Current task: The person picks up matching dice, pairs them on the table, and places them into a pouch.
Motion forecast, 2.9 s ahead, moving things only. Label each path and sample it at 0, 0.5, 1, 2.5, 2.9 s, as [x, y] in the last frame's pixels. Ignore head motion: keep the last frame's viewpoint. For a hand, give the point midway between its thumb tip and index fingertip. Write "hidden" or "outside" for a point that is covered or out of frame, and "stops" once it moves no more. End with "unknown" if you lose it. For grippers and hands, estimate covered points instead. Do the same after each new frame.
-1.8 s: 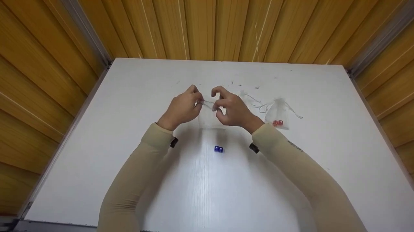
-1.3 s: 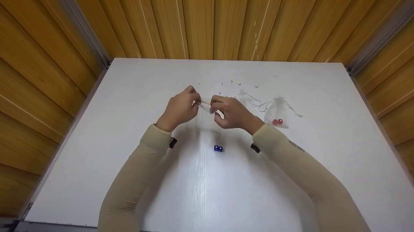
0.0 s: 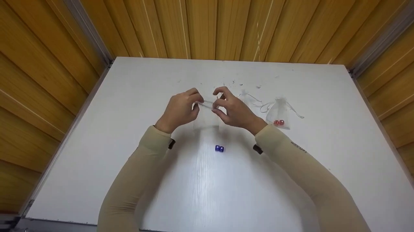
blue die: [217, 148] [217, 148] [217, 148] [216, 122] [206, 97]
left hand: [203, 105] [209, 111] [217, 140] [217, 123] [207, 100]

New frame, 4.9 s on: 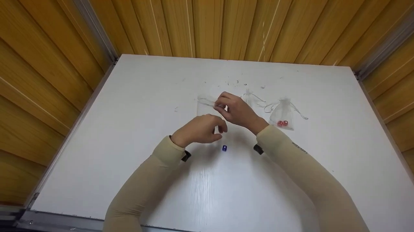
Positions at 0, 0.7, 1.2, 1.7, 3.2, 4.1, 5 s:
blue die: [224, 148] [224, 148] [225, 149] [224, 144] [209, 99] [212, 125] [212, 125]
left hand: [225, 135] [226, 149] [226, 151] [226, 146] [213, 101] [213, 103] [201, 103]

